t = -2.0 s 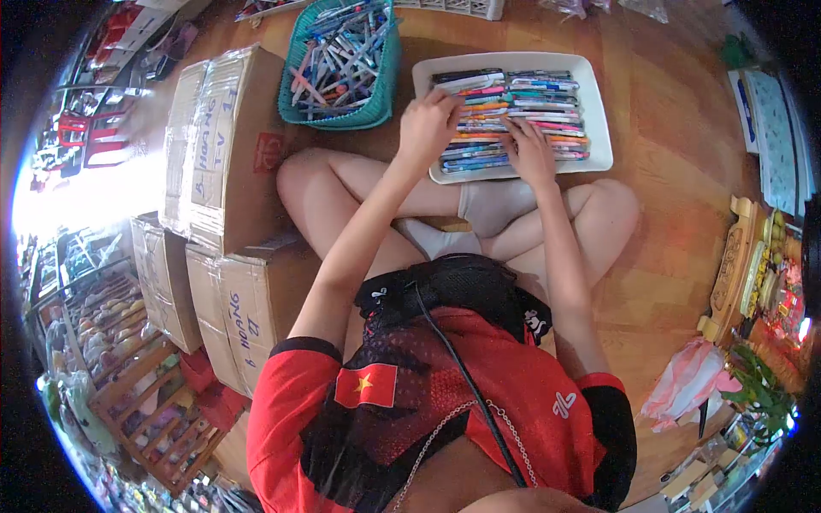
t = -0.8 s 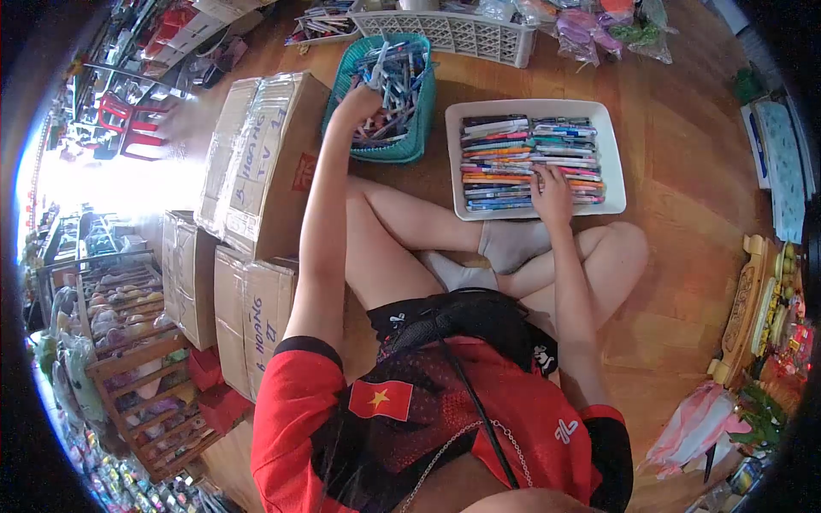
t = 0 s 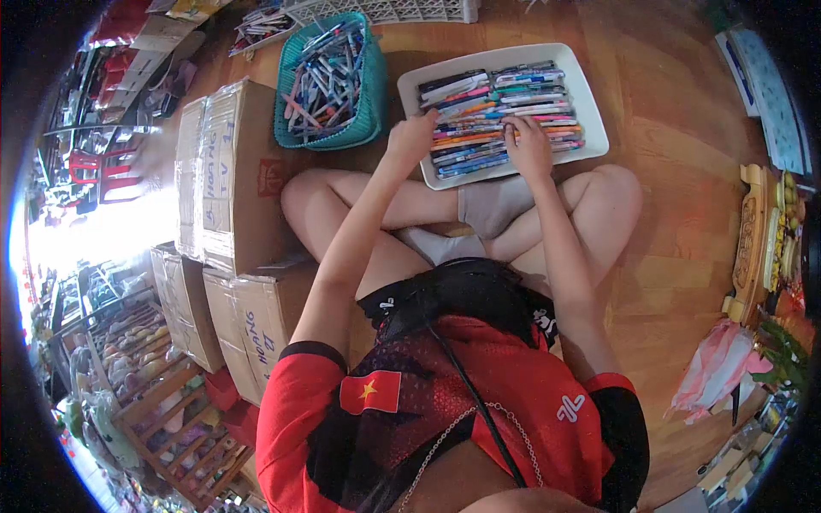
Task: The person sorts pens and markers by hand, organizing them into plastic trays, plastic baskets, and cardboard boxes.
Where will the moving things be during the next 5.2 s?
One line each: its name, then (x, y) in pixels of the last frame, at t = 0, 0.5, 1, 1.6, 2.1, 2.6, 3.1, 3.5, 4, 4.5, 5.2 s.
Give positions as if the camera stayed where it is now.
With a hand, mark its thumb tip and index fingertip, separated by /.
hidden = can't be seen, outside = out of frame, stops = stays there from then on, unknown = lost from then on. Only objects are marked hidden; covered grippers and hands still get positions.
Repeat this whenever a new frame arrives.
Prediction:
slim pen with blue cap: (458, 112) (469, 113) (473, 119) (477, 118) (477, 118) (477, 118) hidden hidden hidden hidden hidden
white pen with blue cap: hidden hidden hidden hidden hidden hidden hidden hidden (325, 75) (340, 115) (480, 79)
white pen with blue cap: hidden hidden hidden hidden hidden hidden hidden hidden (322, 75) (343, 112) (430, 102)
blue pen with white cap: hidden hidden hidden hidden hidden hidden hidden hidden (315, 75) (329, 115) (423, 111)
left hand: (430, 125)/(430, 118) (439, 126)/(441, 115) (450, 124)/(447, 116) (449, 121)/(457, 108) (454, 111)/(459, 101) (447, 112)/(447, 103) (447, 113)/(448, 104) (328, 64)/(323, 64) (336, 86)/(327, 97) (332, 146)/(339, 158) (426, 139)/(429, 141)
right hand: (510, 127)/(508, 120) (495, 129)/(501, 102) (494, 132)/(499, 109) (503, 126)/(508, 109) (506, 127)/(511, 109) unknown

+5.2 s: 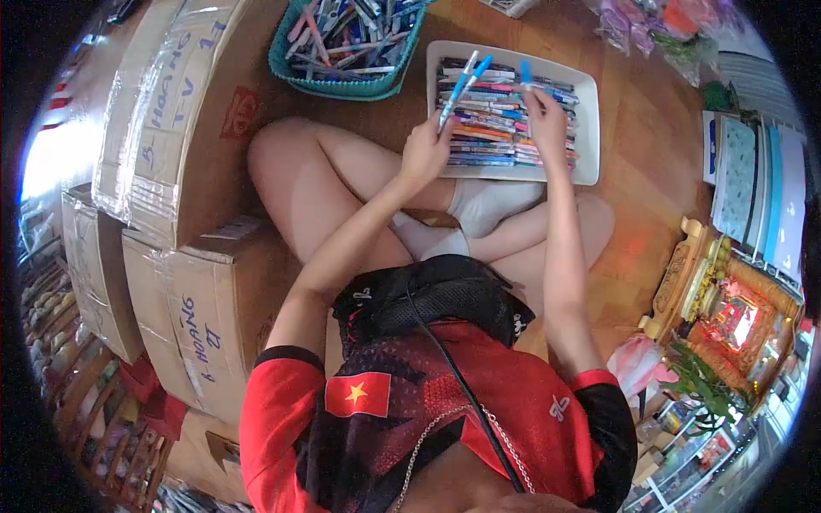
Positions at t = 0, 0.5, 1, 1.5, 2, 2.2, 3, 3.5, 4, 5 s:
white pen with blue cap: (527, 85) (474, 89) hidden hidden hidden hidden hidden hidden hidden hidden
white pen with blue cap: (468, 85) (444, 60) (475, 69) (469, 86) hidden hidden hidden hidden hidden hidden
blue pen with white cap: (457, 91) (435, 65) (468, 74) (432, 64) (475, 72) (502, 58) (468, 66) hidden hidden hidden
clear and blue pen: hidden hidden hidden hidden hidden hidden hidden hidden (417, 11) (468, 65)
left hand: (451, 122)/(448, 124) (436, 96)/(437, 99) (459, 107)/(451, 106) (437, 90)/(439, 87) (461, 109)/(452, 104) (465, 113)/(460, 94) stops
right hand: (527, 95)/(521, 93) (482, 94)/(480, 88) (470, 76)/(462, 77) (481, 91)/(477, 85) (476, 73)/(466, 77) (500, 59)/(494, 61) (491, 54)/(492, 50) (400, 5)/outside (419, 10)/(418, 7) (480, 49)/(478, 45)

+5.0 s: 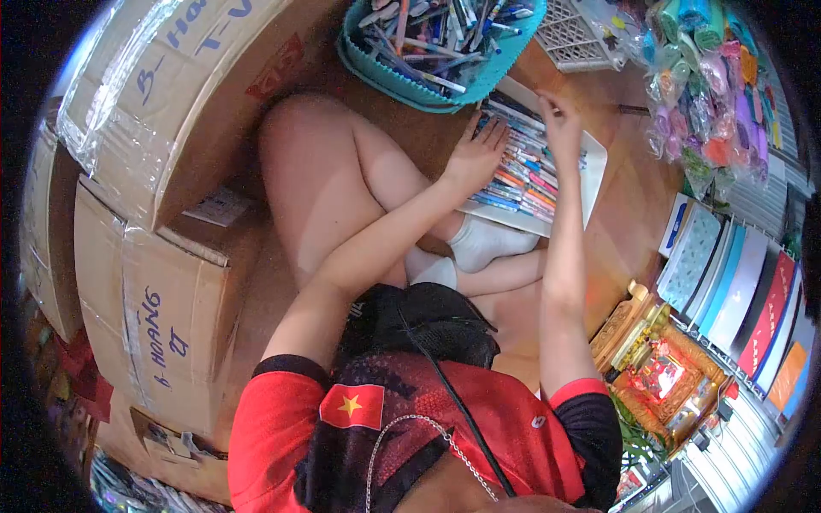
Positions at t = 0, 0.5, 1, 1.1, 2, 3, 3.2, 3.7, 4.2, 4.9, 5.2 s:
white and navy pen: hidden (456, 56) (540, 125) (520, 125) hidden hidden hidden hidden hidden hidden hidden
blue patterned pen: hidden hidden hidden hidden (430, 49) (510, 111) (513, 113) hidden hidden hidden hidden
pale gray pen: hidden hidden hidden hidden hidden hidden (442, 57) (429, 55) (564, 66) (521, 100) hidden
right hand: (541, 101)/(538, 95) (466, 53)/(467, 47) (560, 120)/(556, 115) (540, 126)/(537, 122) (447, 55)/(447, 46) (531, 119)/(532, 113) (552, 92)/(551, 86) (446, 46)/(438, 37) (577, 77)/(573, 66) (542, 100)/(542, 92) (533, 29)/(533, 22)

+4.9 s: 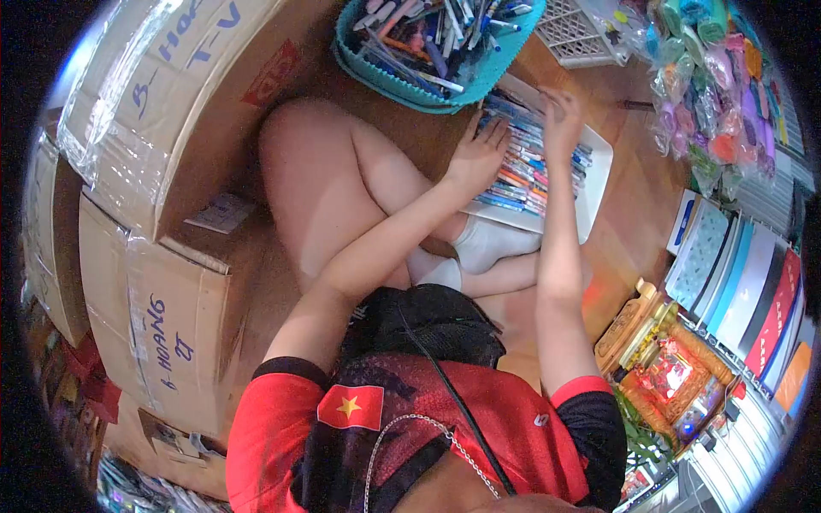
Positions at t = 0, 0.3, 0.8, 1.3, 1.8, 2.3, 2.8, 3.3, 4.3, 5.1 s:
thick purple pen: (436, 58) (436, 58) (441, 50) (534, 62) (524, 116) (520, 113) (520, 113) (520, 113) hidden hidden
pair of pink pens: hidden hidden hidden hidden hidden hidden (434, 43) (531, 58) (525, 128) (553, 161)
left hand: (495, 157)/(505, 131) (495, 157)/(505, 131) (495, 156)/(504, 132) (495, 158)/(506, 131) (496, 157)/(505, 132) (496, 158)/(506, 130) (500, 160)/(508, 135) (499, 151)/(517, 135) (508, 135)/(515, 127) (524, 91)/(549, 79)
right hand: (545, 97)/(545, 90) (530, 25)/(530, 18) (434, 57)/(451, 49) (556, 72)/(555, 60) (530, 126)/(531, 114) (540, 55)/(538, 43) (421, 72)/(440, 68) (569, 83)/(562, 78) (540, 143)/(542, 133) (585, 233)/(597, 223)

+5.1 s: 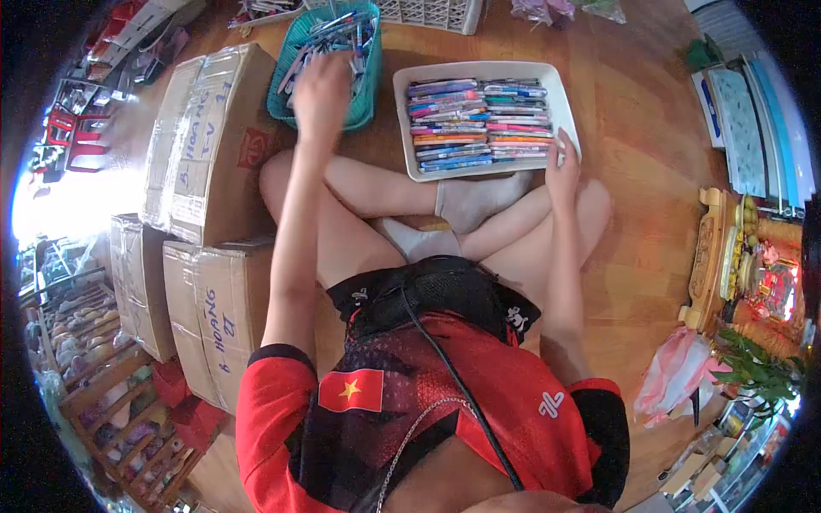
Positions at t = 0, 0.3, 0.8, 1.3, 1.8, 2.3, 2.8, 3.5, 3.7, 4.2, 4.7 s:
pale pink pen: (291, 72) (293, 68) (294, 70) (350, 21) (457, 83) (462, 96) (456, 107) (456, 106) hidden hidden hidden
translucent blue pen: hidden hidden (317, 70) (373, 49) (453, 95) (471, 102) (460, 115) (458, 113) hidden hidden hidden
pair of white pens, one blue-capped: hidden hidden hidden hidden hidden hidden hidden hidden hidden (316, 57) (436, 94)
left hand: (344, 74)/(351, 56) (325, 103)/(323, 71) (327, 102)/(322, 99) (361, 61)/(359, 54) (455, 109)/(454, 100) (452, 117)/(462, 101) (442, 122)/(440, 110) (393, 59)/(389, 55) (332, 51)/(317, 55) (324, 69)/(310, 76) (405, 118)/(399, 118)
right hand: (553, 145)/(560, 130) (539, 145)/(541, 132) (537, 145)/(537, 136) (533, 142)/(532, 133) (490, 119)/(487, 112) (490, 106)/(498, 93) (484, 116)/(485, 109) (486, 113)/(488, 108) (488, 110)/(487, 106) (491, 108)/(490, 106) (497, 102)/(488, 95)

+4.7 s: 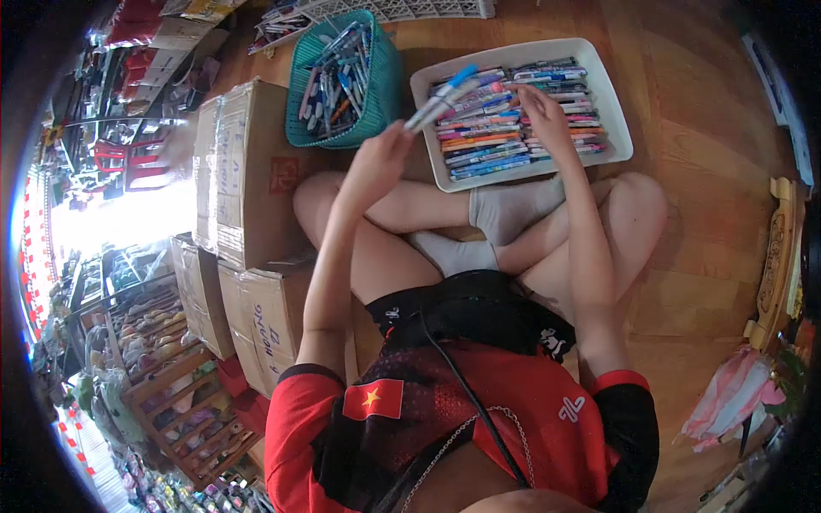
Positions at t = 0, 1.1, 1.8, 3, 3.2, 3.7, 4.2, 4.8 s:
pair of white pens, one blue-capped: (441, 99) (487, 132) (477, 114) (477, 114) hidden hidden hidden hidden
navy pen with clear cap: hidden hidden hidden (302, 57) (392, 78) (512, 85) (463, 130) hidden
white pen with blue cap: hidden hidden hidden (297, 96) (370, 114) (415, 103) (400, 106) (476, 99)
white pen with blue cap: hidden hidden hidden (303, 121) (365, 142) (410, 139) (399, 144) (415, 138)
left hand: (407, 134)/(405, 132) (459, 141)/(460, 134) (344, 83)/(322, 80) (303, 79)/(313, 91) (382, 111)/(384, 120) (419, 127)/(423, 134) (404, 125)/(413, 136) (418, 124)/(435, 132)
right hand: (518, 95)/(508, 87) (504, 128)/(506, 122) (506, 111)/(508, 109) (510, 110)/(511, 108) (491, 114)/(487, 110) (505, 92)/(494, 93) (470, 134)/(469, 126) (471, 98)/(467, 95)

